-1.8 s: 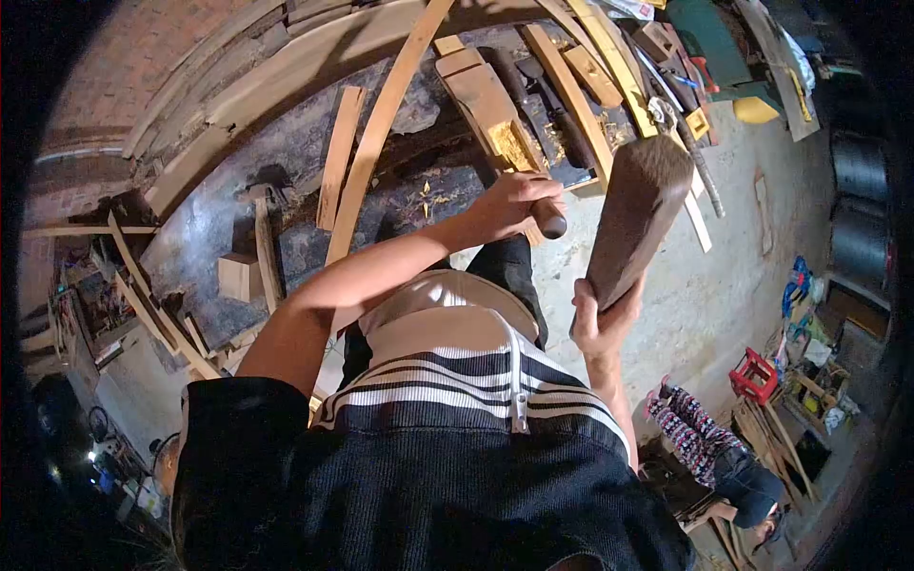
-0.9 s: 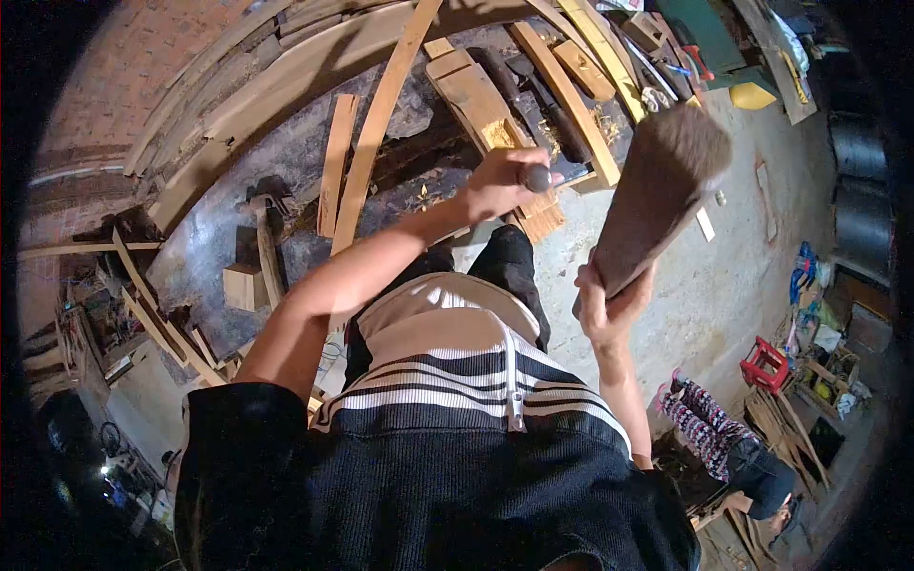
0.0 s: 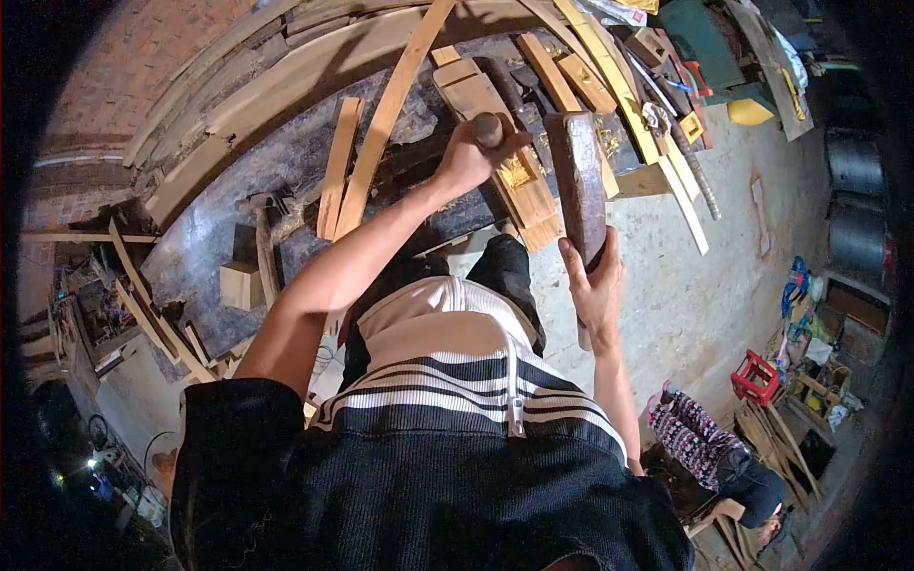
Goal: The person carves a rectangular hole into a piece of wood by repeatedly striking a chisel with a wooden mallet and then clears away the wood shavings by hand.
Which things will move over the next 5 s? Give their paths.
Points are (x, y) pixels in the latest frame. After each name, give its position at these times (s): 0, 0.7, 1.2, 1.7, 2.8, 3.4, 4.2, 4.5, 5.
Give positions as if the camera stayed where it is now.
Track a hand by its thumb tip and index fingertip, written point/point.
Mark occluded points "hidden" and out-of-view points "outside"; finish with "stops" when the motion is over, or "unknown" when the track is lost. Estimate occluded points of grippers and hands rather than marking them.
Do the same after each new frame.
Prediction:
dark wooden mallet: (581, 207) (547, 192) (584, 191) (558, 156) (632, 174) (612, 211) (654, 241) (695, 257) (627, 248)
chisel with wide shiny blade: (494, 143) (519, 211) (511, 137) (519, 161) (562, 151) (504, 108) (572, 219) (577, 204) (570, 200)
left hand: (524, 139)/(508, 145) (537, 211)/(545, 204) (538, 141)/(519, 144) (538, 182)/(542, 164) (602, 162)/(602, 150) (534, 84)/(526, 100) (598, 240)/(592, 228) (605, 230)/(603, 216) (603, 225)/(603, 212)
right hand: (563, 243)/(588, 242) (538, 256)/(568, 231) (562, 227)/(586, 221) (538, 215)/(574, 191) (603, 207)/(624, 202) (592, 238)/(605, 246) (629, 258)/(642, 256) (649, 278)/(671, 266) (596, 274)/(620, 257)

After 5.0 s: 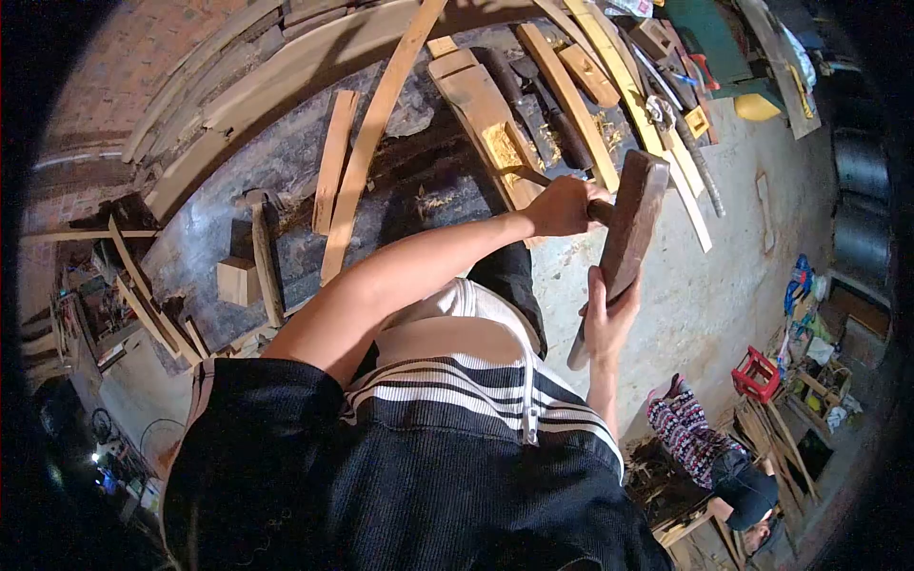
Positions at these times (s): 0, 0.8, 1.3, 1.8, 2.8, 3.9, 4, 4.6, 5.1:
dark wooden mallet: (626, 250) (679, 274) (648, 274) (642, 268) (619, 271) (635, 289) (609, 279) (635, 257) (665, 237)
chisel with wide shiny blade: (568, 197) (568, 209) (564, 214) (565, 215) (567, 221) (559, 218) (558, 219) (550, 86) (567, 78)
left hand: (602, 224)/(602, 210) (594, 231)/(595, 223) (587, 237)/(578, 226) (588, 237)/(581, 225) (591, 248)/(589, 241) (576, 241)/(570, 234) (577, 243)/(570, 234) (566, 56)/(558, 67) (569, 74)/(554, 61)
right hand: (592, 275)/(618, 258) (635, 300)/(661, 285) (607, 294)/(628, 279) (608, 291)/(631, 277) (588, 296)/(605, 291) (594, 307)/(619, 297) (588, 297)/(610, 290) (612, 279)/(631, 276) (650, 252)/(659, 256)

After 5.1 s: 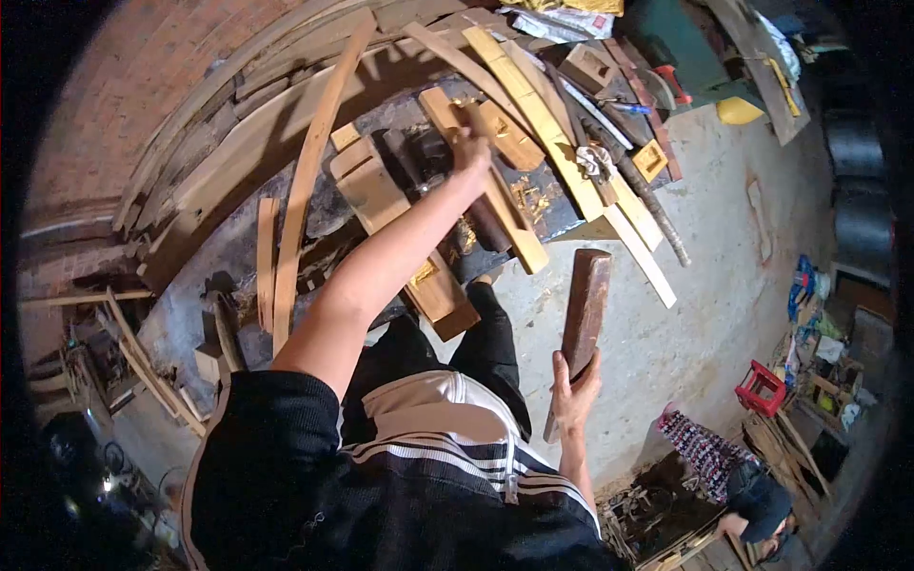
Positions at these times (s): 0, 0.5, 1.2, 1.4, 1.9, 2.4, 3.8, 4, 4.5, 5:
dark wooden mallet: (581, 331) (565, 305) (530, 348) (518, 361) (498, 380) (501, 372) (509, 418) (517, 414) stops
chisel with wide shiny blade: (483, 143) (520, 163) stops
narrow chisel with thick dark handle: (410, 171) (410, 171) (400, 179) (353, 203) (335, 223) (415, 317) (465, 339) (447, 326) (450, 329) (468, 341)
left hand: (480, 140)/(467, 125) (412, 154)/(399, 116) (334, 132)/(339, 139) (291, 152)/(314, 159) (257, 166)/(291, 172) (462, 354)/(442, 321) (490, 370)/(485, 356) (482, 349)/(471, 333) (476, 358)/(473, 338) (489, 367)/(491, 359)
right hand: (557, 354)/(576, 351) (544, 330)/(572, 317) (506, 368)/(532, 365) (492, 382)/(518, 380) (471, 398)/(497, 393) (472, 389)/(493, 384) (476, 434)/(499, 423) (480, 432)/(505, 418) (480, 428)/(511, 405) (472, 426)/(500, 412)

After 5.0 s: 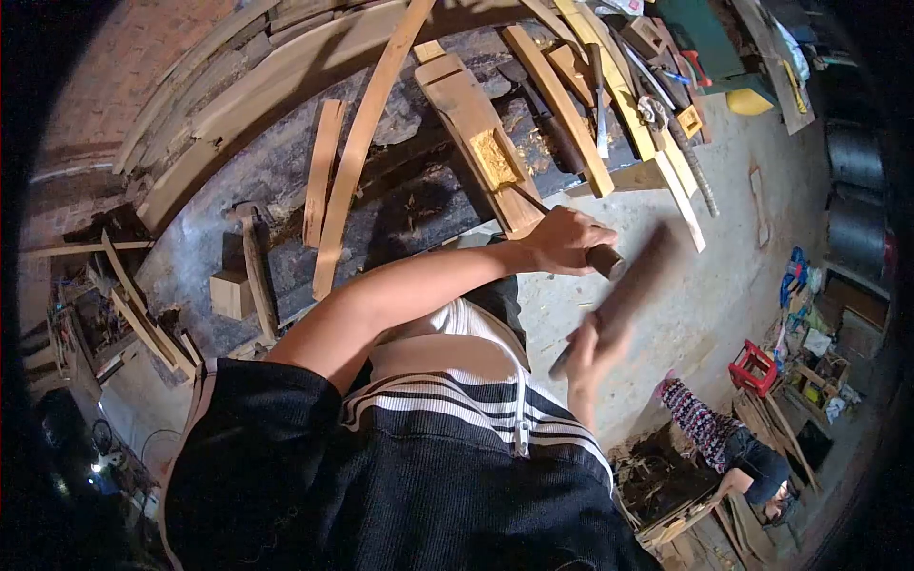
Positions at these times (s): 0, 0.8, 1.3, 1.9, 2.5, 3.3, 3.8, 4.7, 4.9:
dark wooden mallet: (628, 297) (667, 341) (615, 295) (615, 277) (607, 248) (522, 194) (585, 219) (540, 193) (583, 191)
narrow chisel with thick dark handle: (571, 237) (563, 228) (564, 234) (455, 132) (433, 173) (487, 191) (468, 159) (499, 191) (513, 196)
left hand: (598, 259)/(602, 248) (584, 248)/(586, 235) (594, 259)/(594, 246) (466, 95)/(454, 95) (454, 158)/(442, 159) (511, 201)/(507, 178) (499, 168)/(495, 166) (529, 204)/(522, 195) (536, 222)/(549, 203)
right hand: (588, 316)/(609, 303) (602, 339)/(630, 320) (579, 317)/(601, 304) (589, 296)/(594, 294) (581, 271)/(596, 260) (512, 284)/(557, 234) (560, 265)/(587, 251) (539, 269)/(576, 236) (547, 279)/(592, 229)

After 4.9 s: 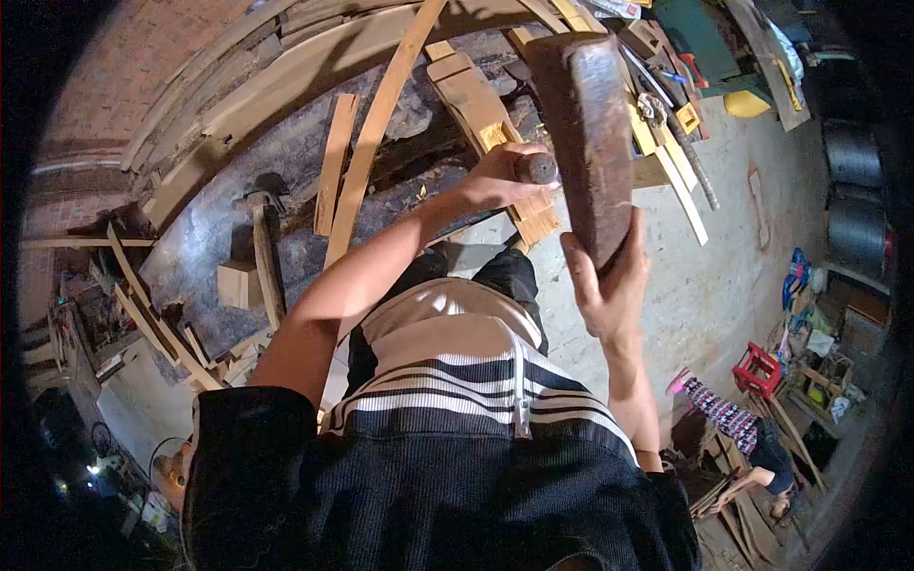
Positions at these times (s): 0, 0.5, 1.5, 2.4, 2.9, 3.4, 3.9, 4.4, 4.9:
dark wooden mallet: (593, 157) (596, 192) (569, 174) (550, 177) (588, 209) (653, 165) (551, 215) (640, 225) (633, 222)
narrow chisel with thick dark handle: (527, 170) (502, 127) (520, 167) (519, 186) (512, 158) (522, 174) (529, 234) (455, 172) (532, 188)
left hand: (549, 194)/(560, 177) (533, 144)/(522, 135) (535, 187)/(541, 172) (536, 199)/(539, 193) (534, 173)/(532, 159) (550, 187)/(535, 185) (551, 234)/(552, 216) (478, 151)/(467, 157) (556, 210)/(548, 179)
right hand: (563, 239)/(603, 194) (574, 227)/(591, 229) (553, 236)/(582, 215) (551, 248)/(583, 222) (560, 244)/(580, 235) (603, 238)/(629, 220) (571, 275)/(591, 244) (628, 255)/(634, 241) (618, 262)/(631, 252)

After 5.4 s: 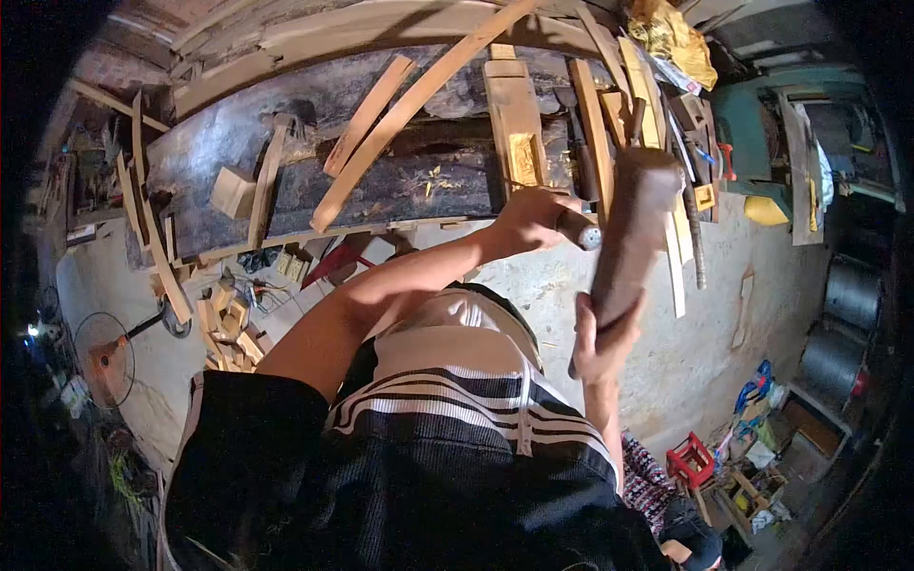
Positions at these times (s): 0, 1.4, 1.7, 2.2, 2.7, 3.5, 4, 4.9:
dark wooden mallet: (628, 254) (658, 251) (612, 236) (613, 268) (621, 267) (621, 267) (618, 264) (620, 256)
narrow chisel with thick dark handle: (557, 216) (573, 208) (568, 198) (566, 231) (564, 220) (565, 223) (560, 185) (575, 213)
left hand: (560, 235)/(571, 222) (593, 225)/(588, 213) (590, 220)/(588, 203) (571, 248)/(585, 234) (579, 236)/(575, 225) (571, 242)/(580, 228) (577, 201)/(570, 189) (583, 234)/(599, 222)
right hand: (581, 298)/(616, 278) (612, 283)/(633, 275) (583, 270)/(604, 268) (585, 296)/(610, 289) (588, 293)/(605, 295) (584, 300)/(613, 285) (584, 292)/(603, 290) (593, 285)/(614, 276)

